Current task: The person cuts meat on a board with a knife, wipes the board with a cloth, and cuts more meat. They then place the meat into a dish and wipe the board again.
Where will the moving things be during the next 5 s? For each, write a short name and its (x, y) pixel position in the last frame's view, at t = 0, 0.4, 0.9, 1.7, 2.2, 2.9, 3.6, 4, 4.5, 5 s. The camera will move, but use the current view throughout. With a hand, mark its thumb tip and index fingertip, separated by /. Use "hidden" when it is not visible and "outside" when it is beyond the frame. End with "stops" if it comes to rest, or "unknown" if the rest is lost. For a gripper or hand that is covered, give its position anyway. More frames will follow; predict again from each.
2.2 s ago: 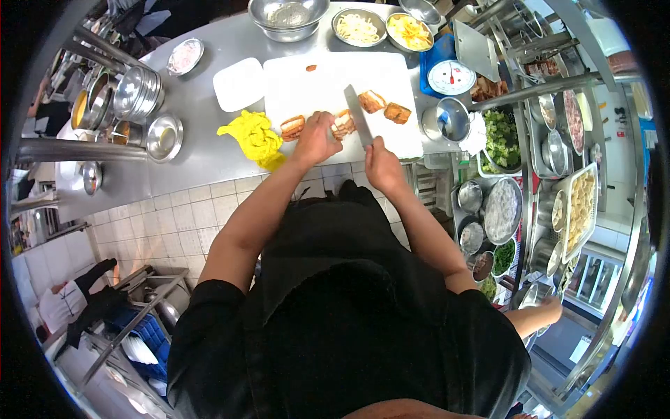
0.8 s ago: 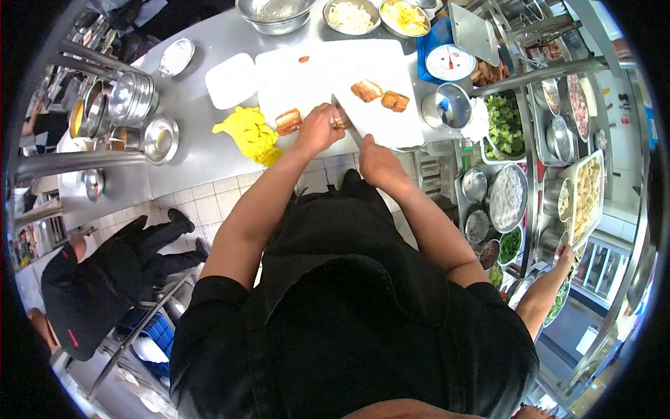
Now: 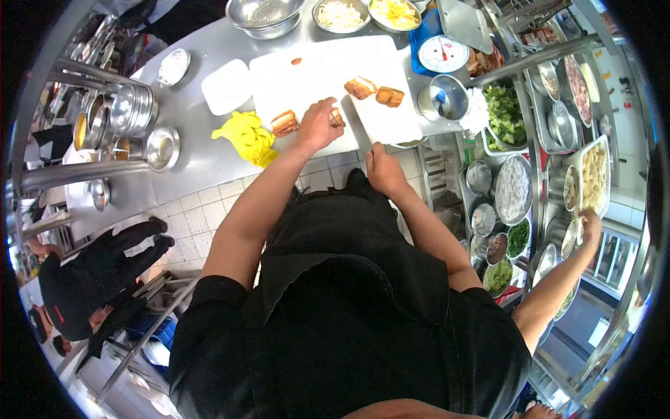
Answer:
kitchen knife with red handle: (358, 126) (340, 135) (392, 134) (354, 92) (359, 113) (350, 97) (346, 103) (371, 97) (360, 99) (370, 97)
piece of roast pork belly: (335, 118) (322, 128) hidden hidden hidden hidden hidden hidden hidden hidden
piece of roast pork belly: (360, 87) (360, 87) (360, 87) (349, 111) (351, 112) (352, 111) stops
left hand: (340, 126)/(334, 98) (325, 134)/(321, 113) (354, 104)/(360, 75) (351, 121)/(345, 104) (350, 123)/(346, 105) (345, 122)/(342, 103) (345, 123)/(342, 106) (356, 118)/(355, 92) (359, 119)/(355, 106) (357, 120)/(354, 99)
right hand: (369, 151)/(376, 150) (353, 161)/(359, 158) (398, 159)/(404, 159) (364, 120)/(370, 121) (374, 140)/(379, 136) (361, 125)/(368, 123) (356, 131)/(361, 128) (379, 123)/(386, 123) (372, 125)/(378, 122) (375, 126)/(383, 126)

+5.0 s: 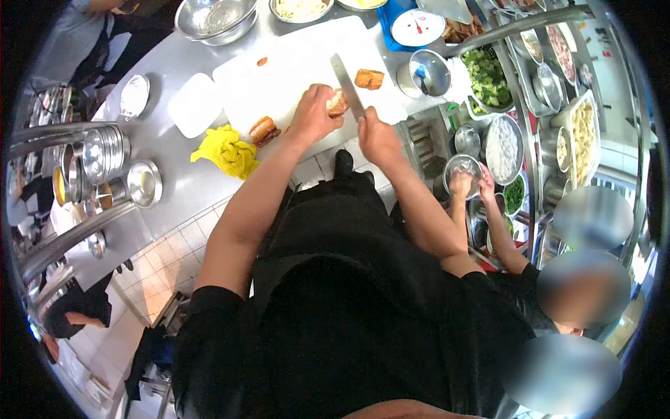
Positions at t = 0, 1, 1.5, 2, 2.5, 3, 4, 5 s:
kitchen knife with red handle: (349, 88) (345, 116) (337, 115) (313, 134) (336, 154) (329, 172) (355, 167) (382, 99)
piece of roast pork belly: (336, 103) (320, 111) (321, 105) (300, 128) (295, 125) stops
piece of roast pork belly: (368, 79) (368, 79) (368, 79) (368, 79) (368, 79) (368, 79) (368, 79) (352, 94)
left hand: (339, 114)/(332, 92) (314, 131)/(303, 93) (316, 118)/(312, 96) (300, 144)/(291, 119) (241, 162)/(228, 144) (228, 163)/(222, 148) (221, 172)/(214, 157) (353, 106)/(347, 86)
right hand: (360, 117)/(367, 115) (350, 143)/(358, 143) (346, 145)/(353, 145) (330, 162)/(336, 159) (346, 188)/(353, 183) (338, 207)/(341, 197) (359, 204)/(364, 204) (396, 125)/(401, 124)

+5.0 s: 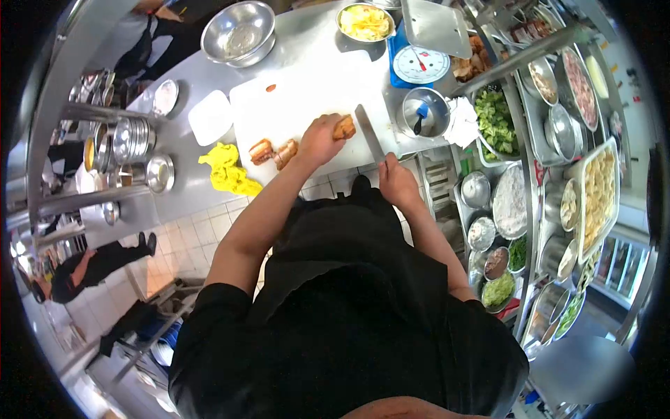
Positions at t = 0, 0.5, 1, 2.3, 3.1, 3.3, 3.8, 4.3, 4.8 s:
kitchen knife with red handle: (371, 135) (338, 114) (341, 119) (349, 108) (349, 115) (349, 120) (368, 100) (367, 108) (367, 108)
piece of roast pork belly: (343, 128) (340, 130) (340, 128) (344, 127) (342, 129) (342, 130) (341, 128) (329, 122) (284, 159)
left hand: (343, 140)/(340, 120) (336, 137)/(336, 122) (337, 137)/(335, 121) (346, 133)/(340, 113) (344, 133)/(341, 120) (344, 134)/(341, 120) (333, 143)/(327, 116) (319, 135)/(316, 116) (280, 171)/(272, 151)
right hand: (380, 162)/(387, 162) (350, 143)/(357, 141) (351, 146)/(357, 143) (360, 135)/(367, 133) (362, 142)/(368, 139) (358, 146)/(364, 143) (376, 129)/(379, 116) (339, 128)/(333, 103) (294, 164)/(284, 139)

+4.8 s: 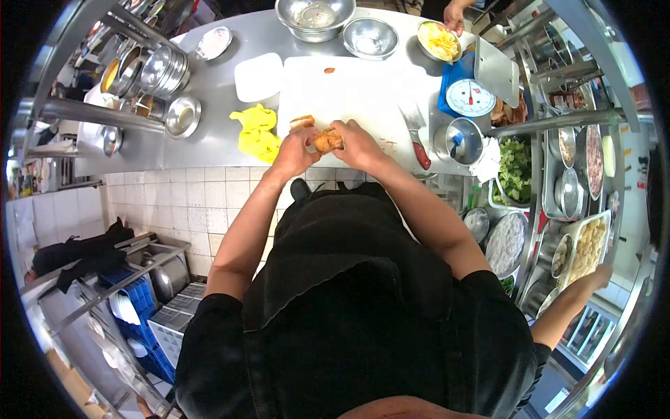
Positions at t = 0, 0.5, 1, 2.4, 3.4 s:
yellow cloth: (258, 132) (258, 132) (258, 132) (257, 132) (335, 90)
piece of roast pork belly: (301, 124) (301, 124) (299, 120) (259, 67) (259, 67)
piece of roast pork belly: (328, 140) (329, 140) (301, 127) (260, 82) (260, 82)
left hand: (320, 151)/(317, 129) (320, 140)/(316, 138) (290, 128)/(288, 124) (245, 92)/(241, 67) (318, 68)/(323, 60)
right hand: (336, 149)/(334, 122) (336, 133)/(337, 125) (306, 123)/(307, 109) (258, 150)/(240, 132) (326, 103)/(323, 82)

